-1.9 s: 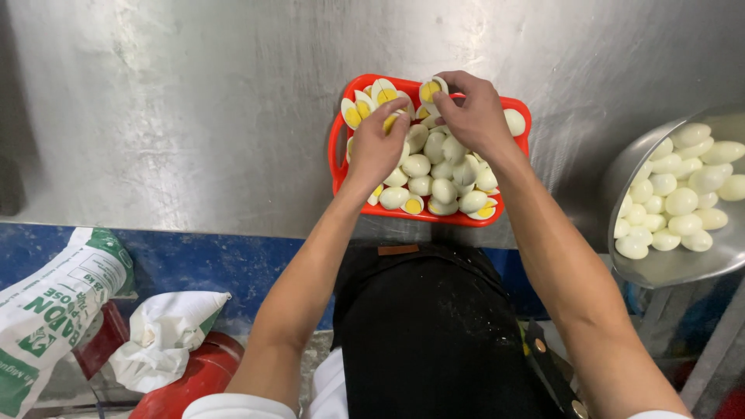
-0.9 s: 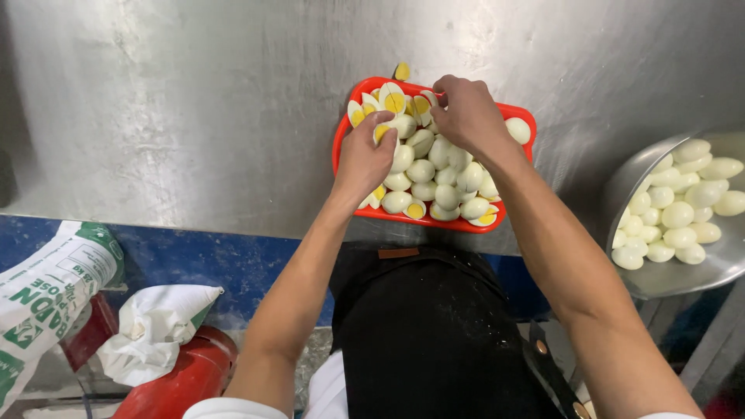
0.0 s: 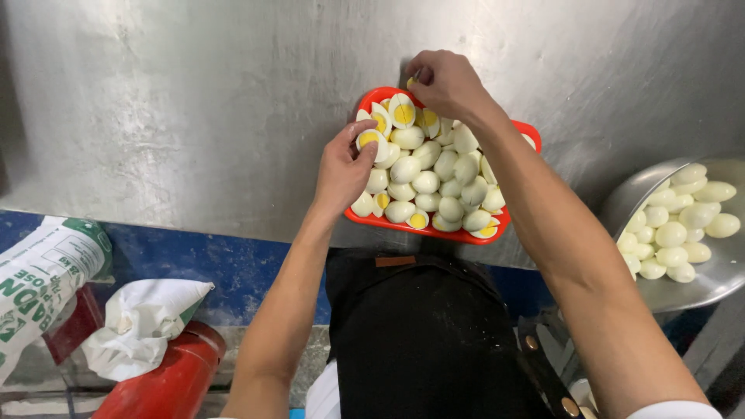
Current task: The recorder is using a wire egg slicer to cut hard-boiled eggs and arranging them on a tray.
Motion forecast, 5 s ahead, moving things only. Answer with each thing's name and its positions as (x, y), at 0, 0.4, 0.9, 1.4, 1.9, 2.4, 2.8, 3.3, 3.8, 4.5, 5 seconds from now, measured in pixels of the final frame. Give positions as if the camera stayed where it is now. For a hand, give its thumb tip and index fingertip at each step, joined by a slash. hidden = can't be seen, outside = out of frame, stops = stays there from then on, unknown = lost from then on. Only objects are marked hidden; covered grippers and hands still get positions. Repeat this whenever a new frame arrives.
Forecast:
egg yolk half: (412, 83) (417, 78) (440, 113) (449, 92) stops
boiled egg half: (371, 144) (373, 146) (371, 146) (395, 151) (379, 136) (413, 96) (403, 95) (401, 106) stops
sliced boiled egg: (405, 169) (405, 169) (405, 169) (405, 169) (405, 169) (405, 169) (405, 169) (405, 169) (425, 159) (462, 174) (445, 163)
left hand: (375, 144)/(377, 126) (377, 147)/(377, 128) (376, 146)/(375, 127) (391, 150)/(393, 131) (384, 139)/(382, 125) (416, 101)/(412, 85) (402, 101)/(400, 86) (366, 141)/(364, 134) (397, 161)/(394, 137) (412, 177)/(421, 141) (418, 168)/(413, 131)
right hand: (413, 88)/(411, 77) (422, 73)/(426, 64) (444, 108)/(443, 100) (406, 151)/(408, 136) (424, 131)/(425, 121) (430, 90)/(436, 81) (449, 93)/(453, 84) (411, 155)/(417, 123) (407, 157)/(417, 135) (413, 168)/(417, 149) (422, 153)/(418, 138)

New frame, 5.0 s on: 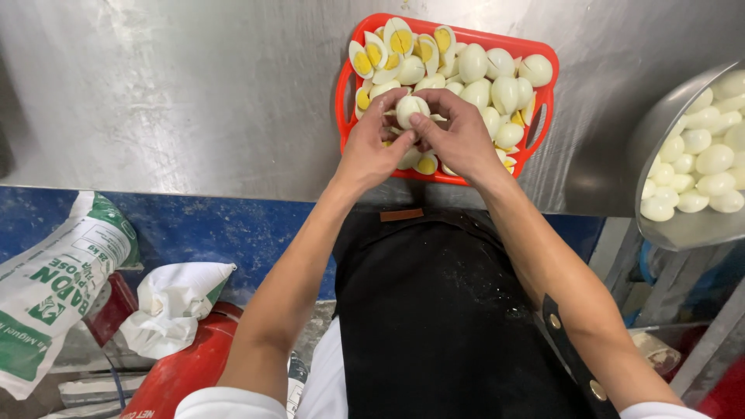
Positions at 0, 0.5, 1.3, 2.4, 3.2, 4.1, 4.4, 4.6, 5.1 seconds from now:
sliced boiled egg: (412, 112) (405, 98) (374, 110) (384, 72) (389, 80) (501, 93) stops
sliced boiled egg: (360, 153) (360, 153) (360, 153) (360, 153) (360, 153) (360, 153) (383, 154) (425, 160) (492, 178)
left hand: (413, 133)/(404, 92) (403, 112)/(395, 87) (379, 112)/(371, 90) (377, 73)/(368, 56) (371, 70)/(363, 57) (377, 157)/(358, 126) (378, 158)/(362, 126) (405, 157)/(386, 124) (447, 168)/(452, 137)
right hand: (415, 116)/(411, 100) (420, 97)/(421, 84) (416, 66)/(432, 59) (415, 56)/(429, 50) (423, 47)/(431, 45) (429, 142)/(433, 139) (445, 155)/(446, 151) (459, 165)/(453, 162) (456, 175)/(458, 153)

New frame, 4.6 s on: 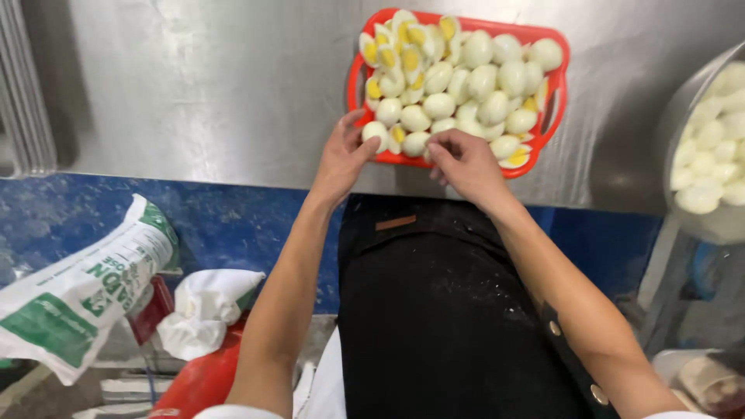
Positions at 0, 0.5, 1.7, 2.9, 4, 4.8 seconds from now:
sliced boiled egg: (375, 135) (435, 149) (431, 152) (449, 144) stops
left hand: (379, 141)/(363, 110) (420, 151)/(428, 122) (427, 144)/(423, 134) (436, 151)/(439, 115) (445, 148)/(442, 119) (442, 148)/(443, 118)
right hand: (432, 149)/(430, 146) (430, 158)/(434, 138) (439, 155)/(436, 138) (446, 142)/(443, 132) (451, 140)/(445, 131) (452, 141)/(448, 128)

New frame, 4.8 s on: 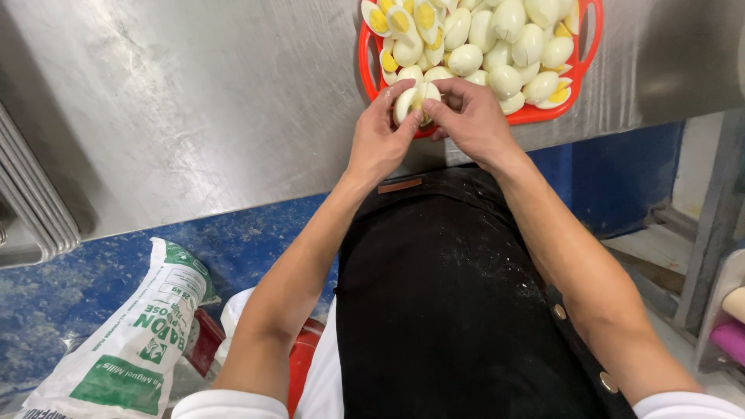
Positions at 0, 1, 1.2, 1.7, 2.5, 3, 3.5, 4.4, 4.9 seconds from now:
sliced boiled egg: (416, 102) (417, 103) (419, 104) (419, 101) (439, 119) (432, 112) (427, 115) (430, 123) (422, 125)
sliced boiled egg: (410, 76) (410, 76) (410, 76) (410, 76) (410, 76) (410, 76) (410, 76) (410, 76) (428, 86)
left hand: (418, 112)/(412, 81) (412, 107)/(406, 84) (407, 104)/(409, 83) (404, 101)/(415, 88) (432, 123)/(427, 105) (423, 118)/(416, 100) (409, 114)/(400, 99) (432, 99)/(406, 89) (422, 108)/(406, 77)
right hand: (426, 102)/(420, 89) (433, 101)/(420, 89) (434, 101)/(423, 91) (419, 102)/(424, 87) (441, 120)/(447, 106) (430, 114)/(443, 97) (428, 116)/(439, 93) (462, 102)/(471, 85) (452, 109)/(461, 88)

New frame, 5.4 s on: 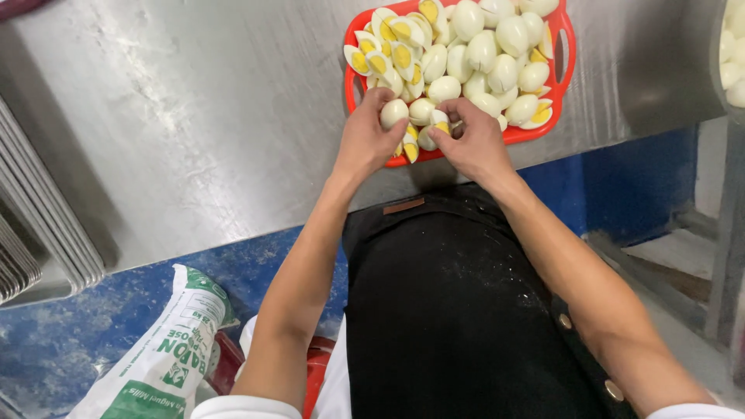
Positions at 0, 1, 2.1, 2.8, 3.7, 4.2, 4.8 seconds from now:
sliced boiled egg: (393, 113) (358, 127) (377, 124) (372, 130) (388, 130) (346, 134) (346, 134)
sliced boiled egg: (443, 90) (443, 90) (443, 90) (443, 90) (443, 90) (443, 90) (381, 110)
left hand: (406, 122)/(392, 94) (365, 126)/(364, 110) (379, 121)/(372, 112) (377, 129)/(377, 119) (376, 134)/(369, 131) (360, 133)/(351, 126) (316, 137)/(314, 130)
right hand: (431, 131)/(440, 111) (392, 133)/(394, 106) (400, 121)/(402, 105) (401, 123)/(407, 106) (410, 129)/(418, 127) (451, 83)/(454, 78) (396, 122)/(388, 93)

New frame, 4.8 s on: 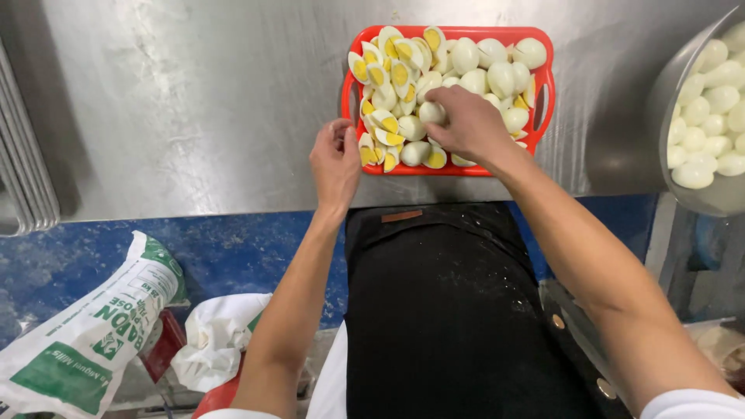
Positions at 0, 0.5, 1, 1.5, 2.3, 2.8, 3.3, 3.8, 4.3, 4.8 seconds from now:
sliced boiled egg: (432, 113) (443, 120) (443, 116) (421, 109) (440, 110) (442, 108) (450, 106) stops
boiled egg half: (416, 152) (416, 152) (416, 152) (416, 152) (416, 152) (416, 152) (432, 153) (441, 152) (450, 147) (459, 113)
left hand: (351, 130)/(349, 122) (423, 126)/(419, 112) (408, 120)/(406, 113) (398, 114)/(387, 112) (405, 123)/(400, 119) (428, 148)/(423, 148) (409, 158)/(403, 153) (407, 159)/(405, 156) (427, 145)/(428, 133) (428, 113)/(431, 108)
right hand: (431, 128)/(428, 99) (445, 122)/(448, 100) (440, 117)/(438, 98) (422, 105)/(426, 91) (442, 123)/(448, 109) (441, 128)/(446, 103) (435, 173)/(422, 147) (444, 170)/(436, 144) (433, 168)/(425, 129) (435, 125)/(446, 91)

